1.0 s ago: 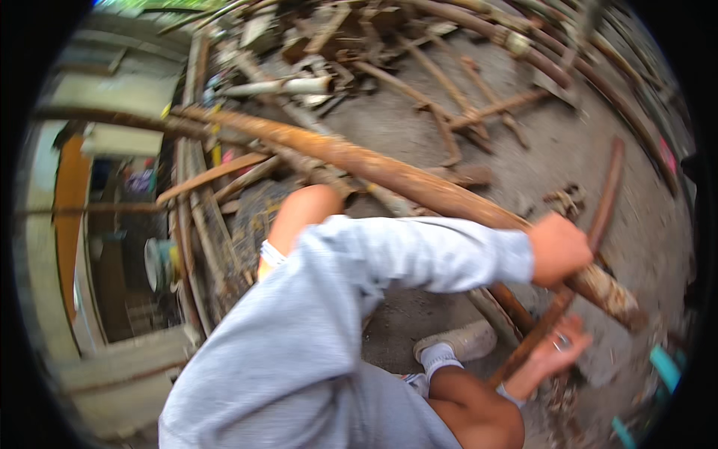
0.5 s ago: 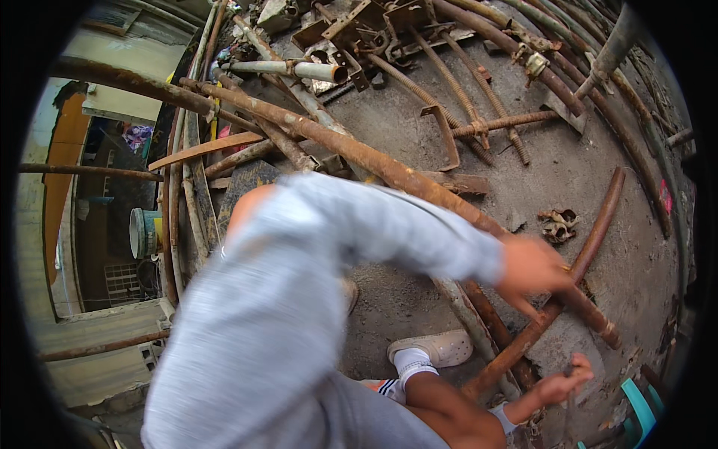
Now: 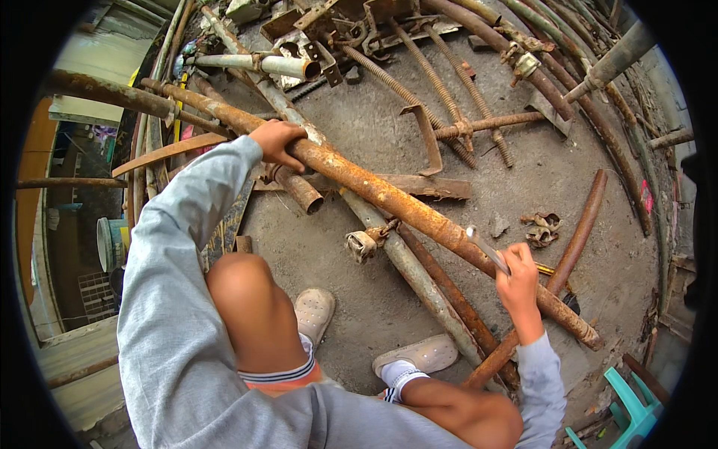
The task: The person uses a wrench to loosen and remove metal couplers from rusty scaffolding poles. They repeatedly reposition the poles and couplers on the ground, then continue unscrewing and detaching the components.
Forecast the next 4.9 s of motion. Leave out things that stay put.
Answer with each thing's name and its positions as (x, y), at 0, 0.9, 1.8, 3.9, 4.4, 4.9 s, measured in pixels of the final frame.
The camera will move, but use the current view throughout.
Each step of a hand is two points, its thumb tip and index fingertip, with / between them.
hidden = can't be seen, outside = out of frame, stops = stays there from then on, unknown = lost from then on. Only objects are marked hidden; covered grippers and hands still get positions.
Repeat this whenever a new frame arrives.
long rusty scaffolding pole with coupler: (379, 192) (398, 162) (365, 182) (544, 256) (445, 249) (452, 214)
silver ring wrench: (491, 254) (542, 277) (474, 253) (568, 290) (613, 346) (514, 264)
left hand: (296, 174)/(301, 138) (474, 240)/(459, 202) (266, 105)/(246, 120) (259, 99)/(280, 104) (467, 237)/(469, 240) (464, 291)/(467, 270)
right hand: (499, 262)/(502, 249) (537, 287)/(568, 250) (474, 268)/(490, 257) (583, 292)/(591, 281) (607, 354)/(615, 346) (522, 274)/(530, 245)

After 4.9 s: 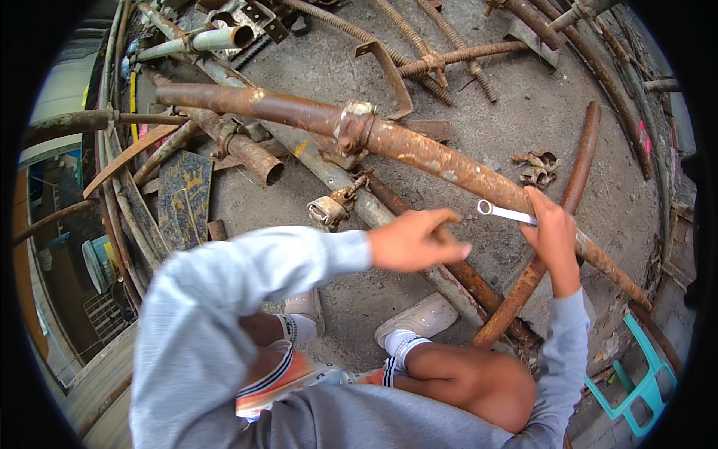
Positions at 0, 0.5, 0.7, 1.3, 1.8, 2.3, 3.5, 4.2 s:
long rusty scaffolding pole with coupler: (438, 161) (423, 152) (422, 146) (424, 152) (439, 157) (426, 158) (415, 157) (433, 157)
silver ring wrench: (514, 214) (520, 209) (419, 158) (381, 170) (373, 177) (392, 185) (401, 106) (403, 195)
left hand: (458, 254)/(460, 225) (301, 123)/(303, 104) (301, 119)/(303, 102) (301, 123)/(304, 106) (308, 120)/(311, 104) (306, 124)/(309, 108) stops
right hand: (524, 226)/(531, 192) (526, 223)/(532, 192) (456, 199)/(436, 159) (406, 213)/(391, 188) (378, 217)/(376, 190) (407, 211)/(414, 210) (409, 156)/(415, 139) (425, 231)/(419, 195)

